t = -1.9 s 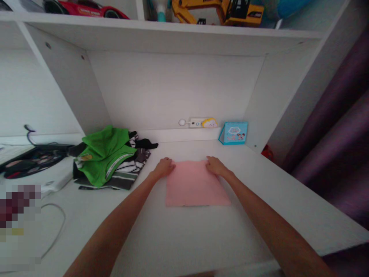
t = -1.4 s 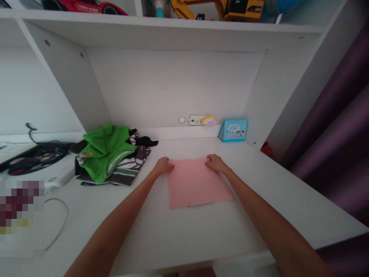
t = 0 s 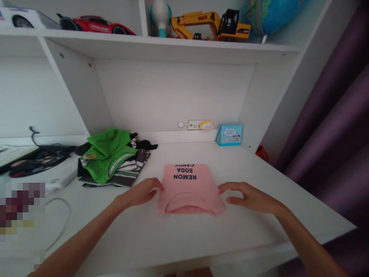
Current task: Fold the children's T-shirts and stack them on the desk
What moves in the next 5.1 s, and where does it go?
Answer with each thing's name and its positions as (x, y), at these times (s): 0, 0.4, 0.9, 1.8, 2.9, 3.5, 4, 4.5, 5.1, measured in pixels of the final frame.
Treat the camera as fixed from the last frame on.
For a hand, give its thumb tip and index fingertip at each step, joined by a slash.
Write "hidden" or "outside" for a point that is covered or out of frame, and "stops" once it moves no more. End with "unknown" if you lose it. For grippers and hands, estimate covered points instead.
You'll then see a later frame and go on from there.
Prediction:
pink T-shirt with black lettering: (189, 187) (190, 187) (176, 193) (175, 192) (184, 179) (214, 160) (231, 162) (247, 164) (248, 164)
left hand: (158, 193)/(166, 194) (186, 210)/(196, 202) (150, 165)/(157, 156) (162, 247)/(171, 217) (170, 186)/(167, 174) (186, 188)/(186, 178) unknown
right hand: (228, 199)/(221, 194) (207, 167)/(204, 161) (213, 258)/(198, 250) (198, 185)/(197, 182) (205, 174)/(202, 173) (204, 170)/(205, 161) unknown

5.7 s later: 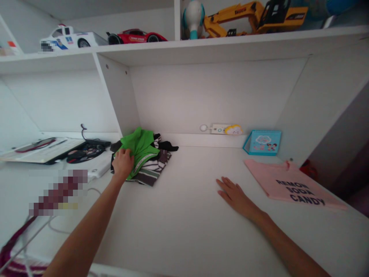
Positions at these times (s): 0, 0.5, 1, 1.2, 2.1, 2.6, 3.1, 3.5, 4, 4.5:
green T-shirt with beer mug print: (138, 151) (144, 151) (217, 201) (217, 200) (210, 181) (230, 161) (221, 203) (223, 202) (221, 192) (222, 210)
left hand: (134, 157)/(132, 152) (166, 154)/(168, 152) (193, 200)/(197, 190) (190, 194)/(190, 193) (182, 183)/(183, 176) (141, 85)/(139, 76) (229, 151)/(237, 137) (179, 172)/(177, 169) (200, 193)/(195, 187) (173, 235)/(179, 217)
right hand: (219, 192)/(217, 181) (219, 192)/(217, 181) (245, 175)/(242, 171) (246, 176)/(238, 172) (241, 189)/(235, 182) (284, 188)/(273, 184) (275, 196)/(275, 187) (253, 255)/(238, 220) (244, 237)/(235, 226) (269, 274)/(260, 272)

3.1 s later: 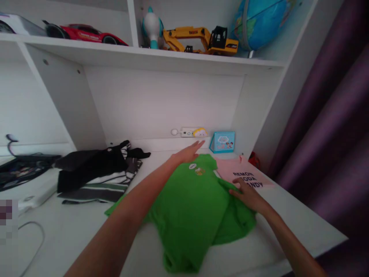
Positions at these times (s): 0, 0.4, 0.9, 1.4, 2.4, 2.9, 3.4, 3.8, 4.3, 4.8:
green T-shirt with beer mug print: (189, 206) (191, 205) (188, 196) (187, 214) (185, 211) (182, 211) (182, 209) (180, 196) (192, 151) (187, 176)
left hand: (195, 154)/(201, 141) (151, 182)/(148, 178) (169, 201)/(166, 196) (138, 257)/(147, 233) (161, 183)/(157, 172) (164, 192)/(160, 181) outside/(191, 274) (161, 212)/(157, 201) (148, 164)/(150, 167) (128, 125)/(123, 129)
right hand: (232, 189)/(231, 182) (216, 249)/(204, 219) (209, 234)/(202, 226) (226, 264)/(221, 264) (198, 184)/(199, 174) (198, 187)/(197, 176) (143, 241)/(122, 241) (174, 161)/(170, 160) (259, 87)/(270, 82) (215, 112)/(220, 115)

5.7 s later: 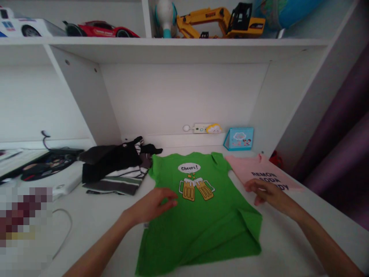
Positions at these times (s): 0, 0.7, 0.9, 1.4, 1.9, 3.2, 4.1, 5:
green T-shirt with beer mug print: (197, 206) (199, 205) (198, 203) (198, 205) (198, 204) (198, 199) stops
right hand: (251, 188)/(246, 190) (213, 161)/(217, 162) (213, 163)/(212, 161) (210, 162)/(210, 161) (209, 158)/(211, 152) unknown

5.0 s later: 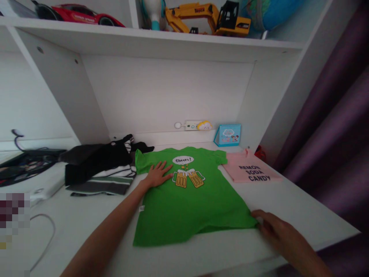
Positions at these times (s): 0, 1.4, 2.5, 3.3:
left hand: (172, 175)/(172, 165) (162, 155)/(161, 155) (171, 158)/(170, 152) (146, 158)/(142, 154)
right hand: (265, 225)/(256, 220) (192, 151)/(193, 149) (176, 160)/(178, 152) (143, 273)/(147, 237)

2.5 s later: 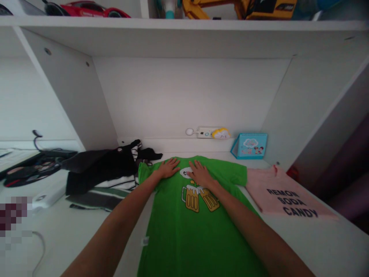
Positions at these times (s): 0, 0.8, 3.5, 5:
green T-shirt with beer mug print: (199, 211) (202, 223) (204, 224) (206, 222)
left hand: (180, 169)/(180, 161) (153, 167)/(149, 162) (194, 182)/(192, 170) (194, 180)/(193, 172)
right hand: (186, 173)/(189, 163) outside unknown

